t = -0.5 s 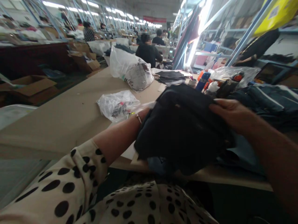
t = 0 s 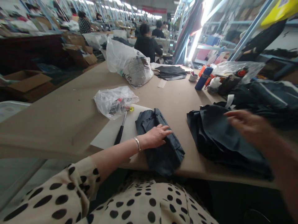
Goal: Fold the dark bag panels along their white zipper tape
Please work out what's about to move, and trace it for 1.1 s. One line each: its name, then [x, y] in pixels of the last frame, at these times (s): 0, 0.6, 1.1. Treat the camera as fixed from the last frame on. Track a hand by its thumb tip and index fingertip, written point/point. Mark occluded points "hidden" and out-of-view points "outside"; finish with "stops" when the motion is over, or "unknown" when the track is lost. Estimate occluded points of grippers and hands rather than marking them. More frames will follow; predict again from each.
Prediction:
dark bag panel with white zipper tape: [160, 143] [159, 143] [158, 125]
left hand: [164, 141]/[171, 135] [159, 143]/[164, 142] [143, 105]/[146, 104]
right hand: [227, 122]/[224, 118] [166, 134]/[167, 135] [181, 123]/[179, 125]

